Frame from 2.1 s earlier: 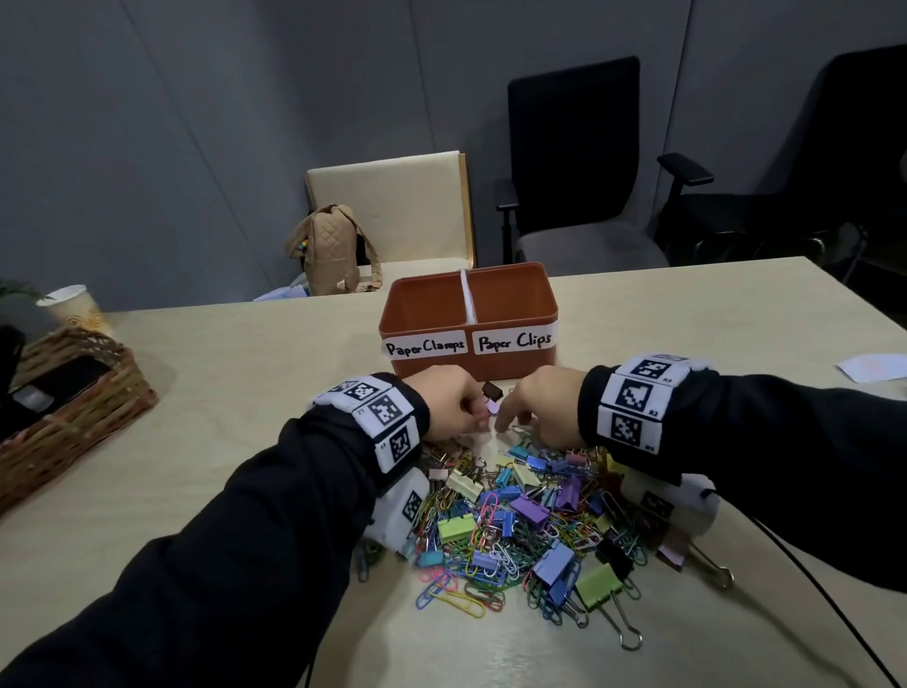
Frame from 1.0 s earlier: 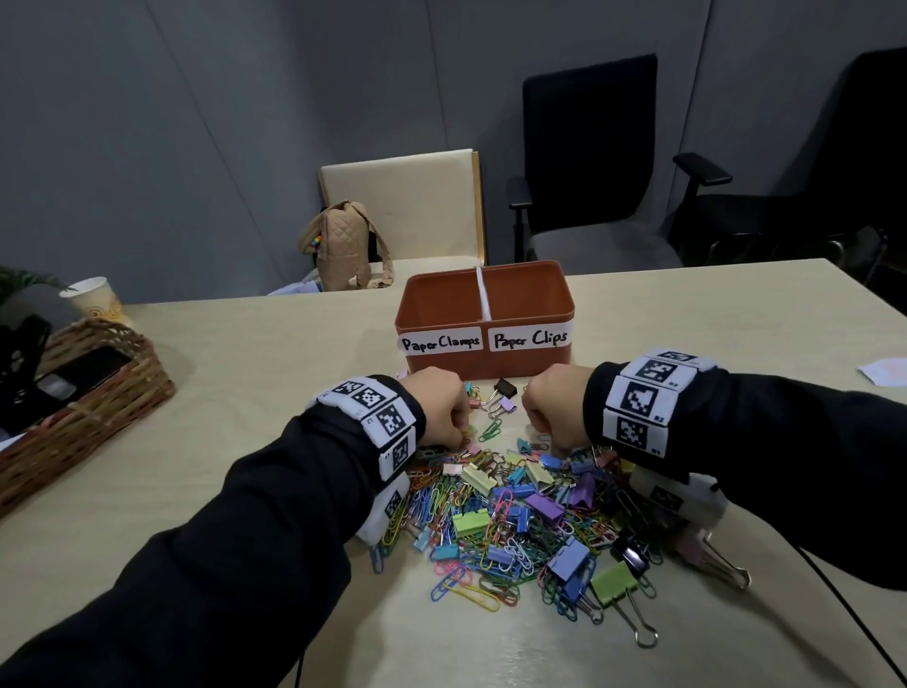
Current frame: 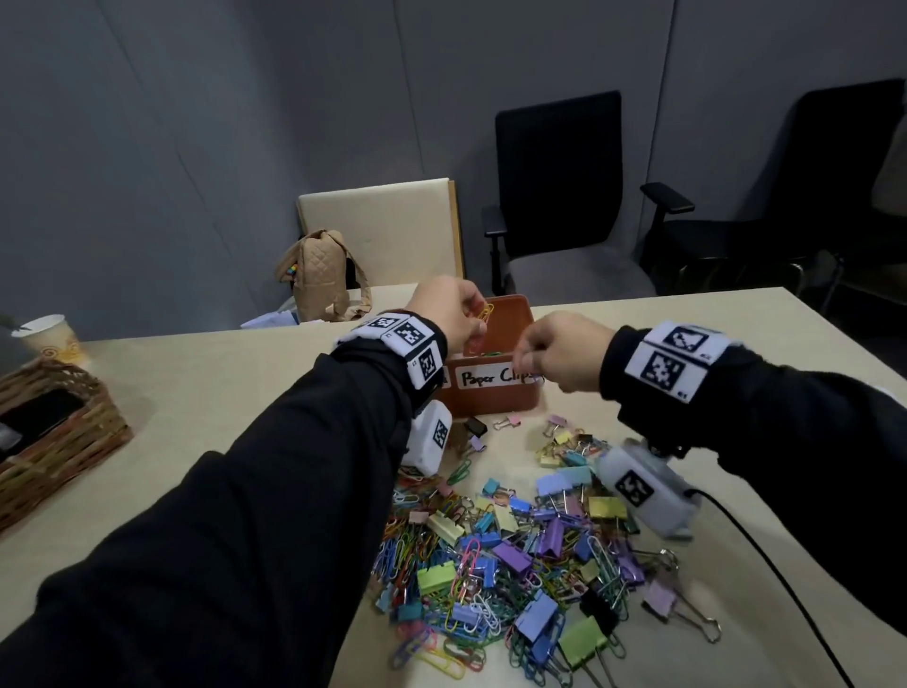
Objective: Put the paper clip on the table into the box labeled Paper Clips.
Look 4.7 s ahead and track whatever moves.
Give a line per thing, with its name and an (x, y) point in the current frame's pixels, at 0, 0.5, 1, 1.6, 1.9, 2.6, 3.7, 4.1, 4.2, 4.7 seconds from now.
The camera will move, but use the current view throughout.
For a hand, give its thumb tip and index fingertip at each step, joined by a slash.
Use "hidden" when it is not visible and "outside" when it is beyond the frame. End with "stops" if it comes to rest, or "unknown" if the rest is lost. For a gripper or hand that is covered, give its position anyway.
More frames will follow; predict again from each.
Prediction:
left hand: (485, 328)/(487, 314) (459, 360)/(454, 348) (387, 483)/(387, 460) (364, 466)/(364, 450) (354, 439)/(348, 434) (396, 546)/(396, 496) (472, 306)/(475, 296) (477, 337)/(485, 324) (461, 370)/(466, 358) (408, 535)/(386, 509)
right hand: (525, 358)/(521, 375) (483, 301)/(478, 312) (428, 384)/(432, 393) (393, 526)/(402, 483) (395, 544)/(390, 496) (442, 469)/(446, 458) (505, 324)/(511, 313) (503, 332)/(500, 318) (489, 362)/(494, 353) (416, 539)/(413, 488)

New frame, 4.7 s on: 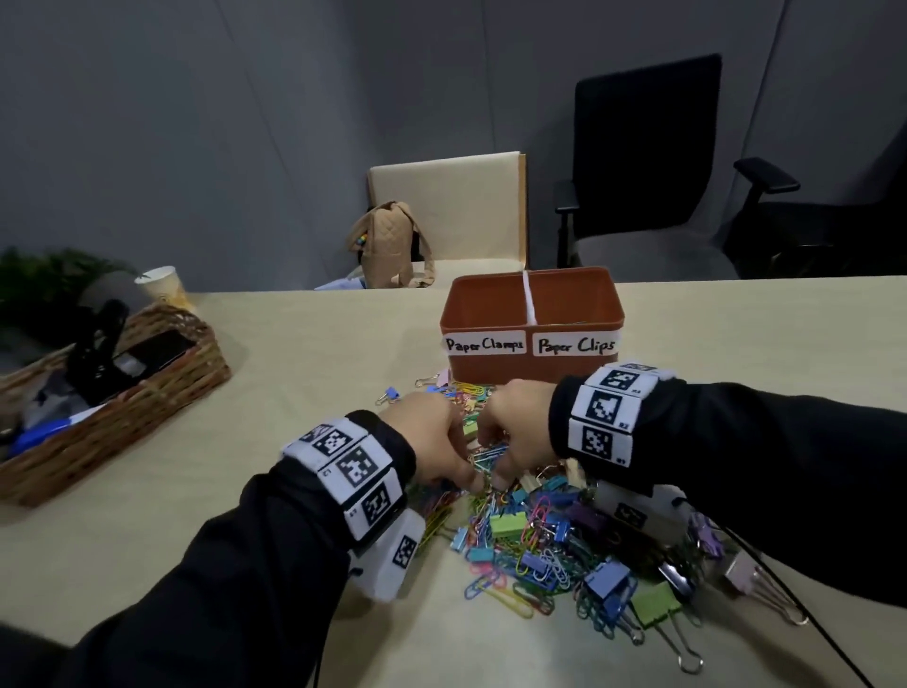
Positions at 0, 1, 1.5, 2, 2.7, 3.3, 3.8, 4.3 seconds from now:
yellow and white paper clips: hidden (520, 383) (573, 288) hidden hidden hidden hidden hidden
left hand: (483, 486)/(461, 461) (491, 484)/(489, 462) (487, 450)/(480, 442) (503, 392)/(506, 389) (555, 308)/(559, 291) (456, 533)/(438, 491) (438, 510)/(430, 487) (441, 468)/(436, 453)
right hand: (490, 490)/(486, 446) (520, 402)/(535, 392) (570, 297)/(583, 300) (579, 304)/(580, 281) (591, 365)/(600, 362) (477, 464)/(479, 440) (465, 510)/(468, 477) (472, 477)/(468, 465)

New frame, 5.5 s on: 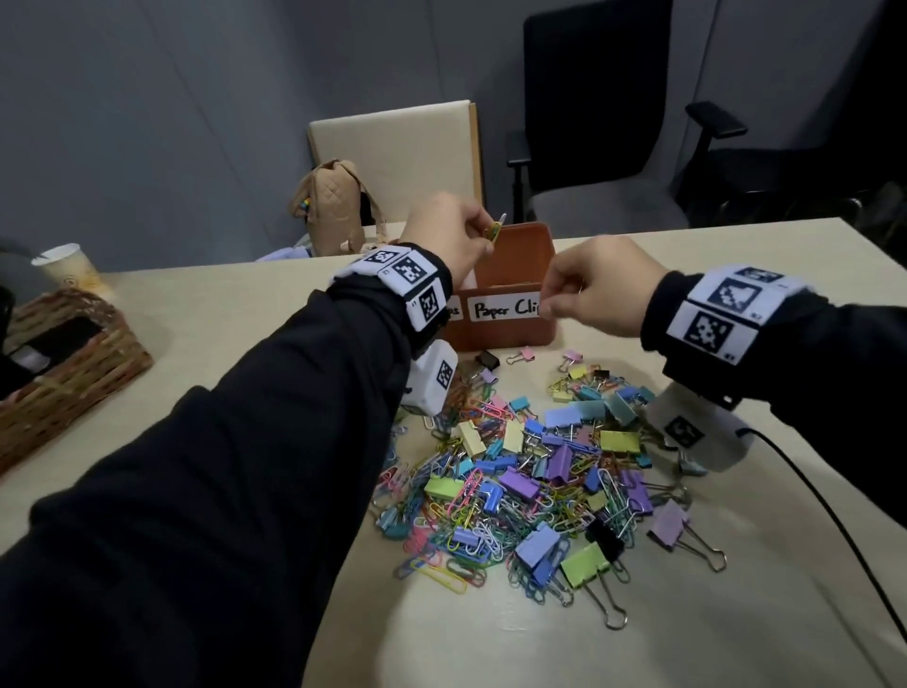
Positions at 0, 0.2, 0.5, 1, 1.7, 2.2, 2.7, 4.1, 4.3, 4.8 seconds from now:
left hand: (492, 241)/(498, 231) (488, 250)/(498, 226) (474, 358)/(474, 348) (469, 502)/(471, 473) (468, 529)/(468, 503) (471, 556)/(485, 507) (478, 506)/(487, 494) (478, 232)/(482, 236) (488, 250)/(490, 245) (472, 481)/(470, 459)
right hand: (539, 307)/(546, 306) (524, 378)/(529, 372) (494, 492)/(512, 484) (468, 556)/(520, 502) (497, 534)/(515, 495) (500, 455)/(510, 437) (517, 375)/(528, 378) (546, 343)/(559, 347) (550, 376)/(557, 376) (525, 468)/(482, 461)

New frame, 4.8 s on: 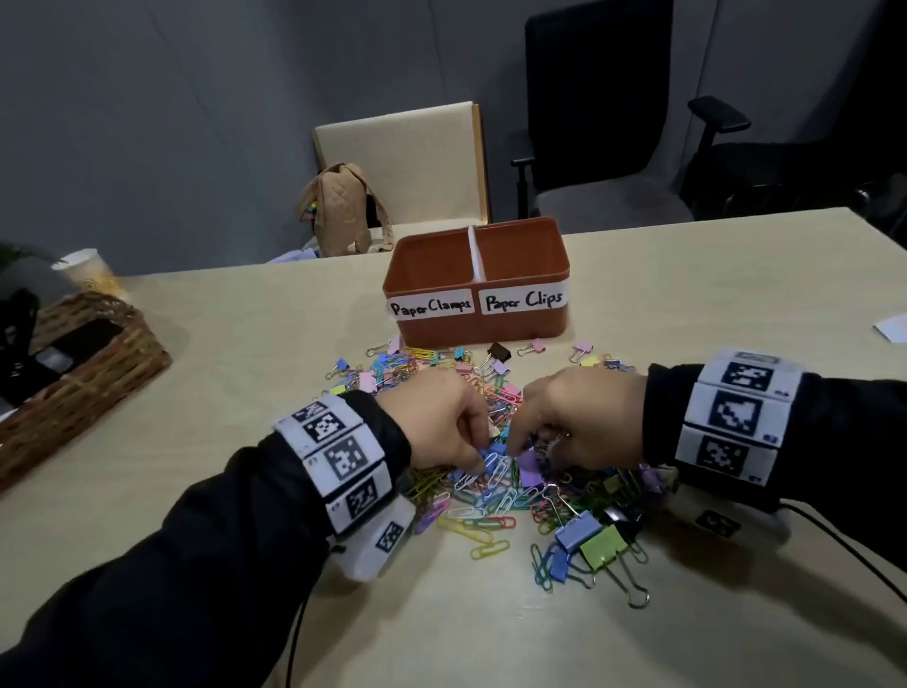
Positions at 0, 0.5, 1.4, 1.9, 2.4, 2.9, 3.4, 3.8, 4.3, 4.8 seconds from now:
white and yellow paper clips: hidden hidden hidden (460, 417) (478, 267) (500, 237) hidden hidden hidden hidden
bunch of green paper clips: hidden hidden (513, 497) (518, 392) (527, 211) hidden hidden hidden hidden hidden
left hand: (488, 468)/(485, 447) (469, 472)/(475, 459) (487, 501)/(480, 491) (464, 443)/(469, 442) (479, 262)/(480, 262) (500, 234)/(505, 231) (512, 363)/(514, 350) (530, 463)/(533, 448) (490, 512)/(501, 476) (501, 534)/(500, 484)
right hand: (539, 454)/(497, 448) (533, 454)/(546, 451) (527, 483)/(542, 477) (512, 414)/(525, 401) (521, 232)/(540, 227) (542, 252)/(550, 260) (572, 447)/(557, 449) (565, 493)/(558, 449) (546, 474)/(524, 457) (546, 466)/(541, 467)

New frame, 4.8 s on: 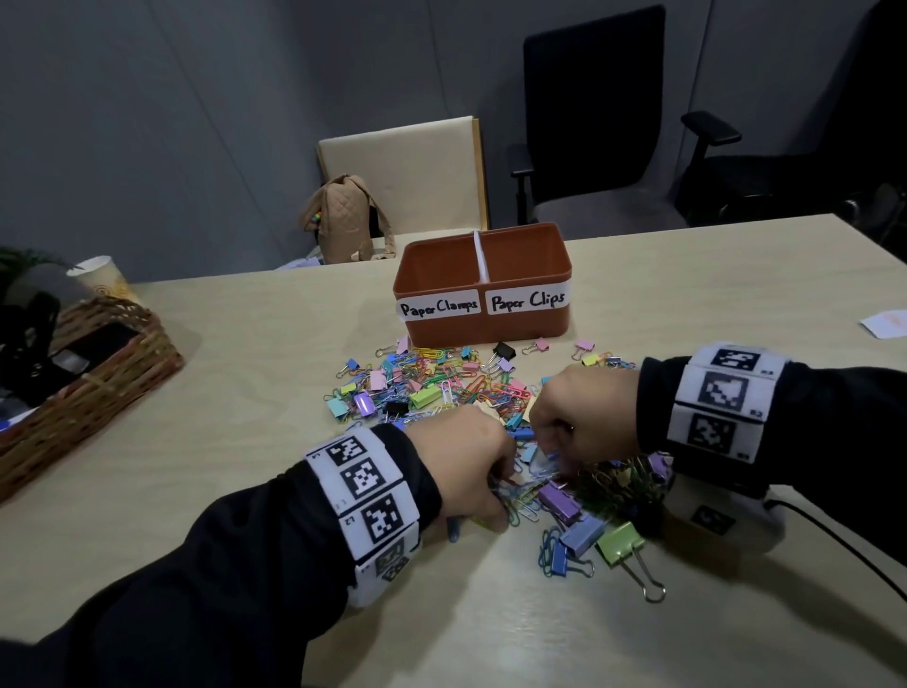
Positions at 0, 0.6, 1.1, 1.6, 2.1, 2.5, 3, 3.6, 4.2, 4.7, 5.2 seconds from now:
blue and green paper clips: hidden hidden hidden hidden (474, 322) (497, 217) hidden hidden hidden hidden hidden
white and blue paper clips: hidden (547, 409) (532, 443) (515, 478) (539, 332) (546, 224) hidden hidden hidden hidden hidden
green and white paper clips: hidden hidden hidden hidden hidden hidden hidden hidden hidden (584, 430) (585, 385)
left hand: (511, 519)/(508, 474) (488, 471)/(494, 465) (461, 446)/(465, 438) (447, 443)/(446, 435) (458, 345)/(450, 341) (497, 243)/(495, 243) (502, 290)/(501, 285) (532, 491)/(539, 457) (591, 505)/(556, 481) (526, 469)/(519, 459) (524, 442)/(534, 444)
right hand: (552, 455)/(547, 456) (553, 417)/(543, 425) (513, 494)/(552, 454) (529, 483)/(544, 470) (530, 343)/(549, 349) (538, 243)/(543, 246) (535, 274)/(538, 266) (597, 478)/(576, 462) (582, 479)/(576, 455) (585, 437)/(585, 442) (602, 396)/(585, 414)

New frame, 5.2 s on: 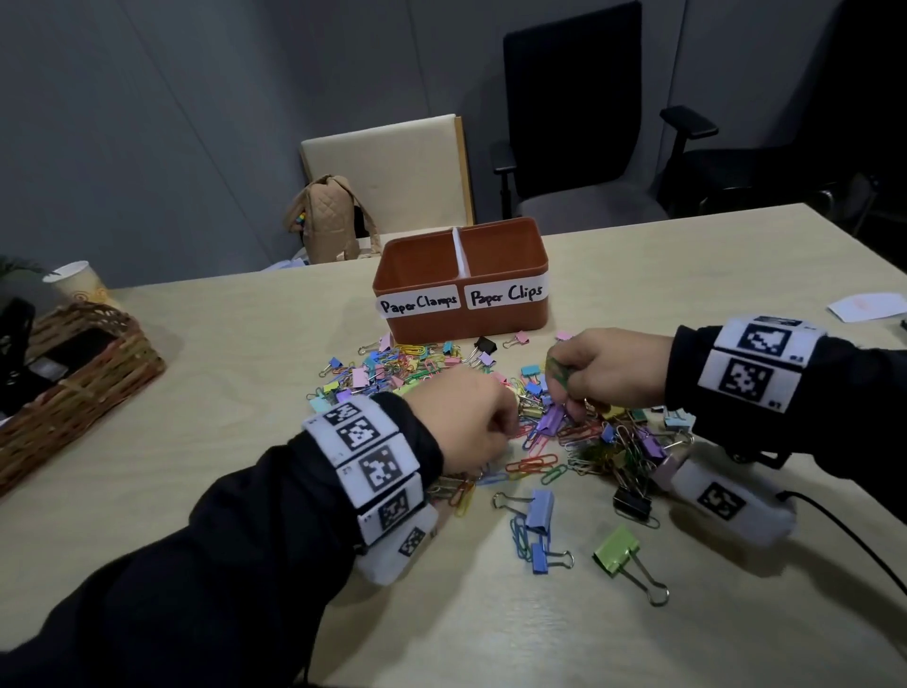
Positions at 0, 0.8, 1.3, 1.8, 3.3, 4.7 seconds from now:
red and orange paper clips: (531, 464) (536, 441) (492, 320) (476, 245) hidden hidden
green and white paper clips: (561, 374) (552, 332) (546, 306) (509, 227) hidden hidden
left hand: (502, 433)/(513, 434) (529, 454)/(512, 435) (490, 335)/(486, 336) (475, 249)/(483, 243) (537, 387)/(514, 377) (506, 415)/(507, 406)
right hand: (578, 385)/(561, 403) (570, 445)/(579, 434) (536, 327)/(566, 331) (503, 243)/(517, 241) (585, 428)/(582, 405) (571, 405)/(559, 406)

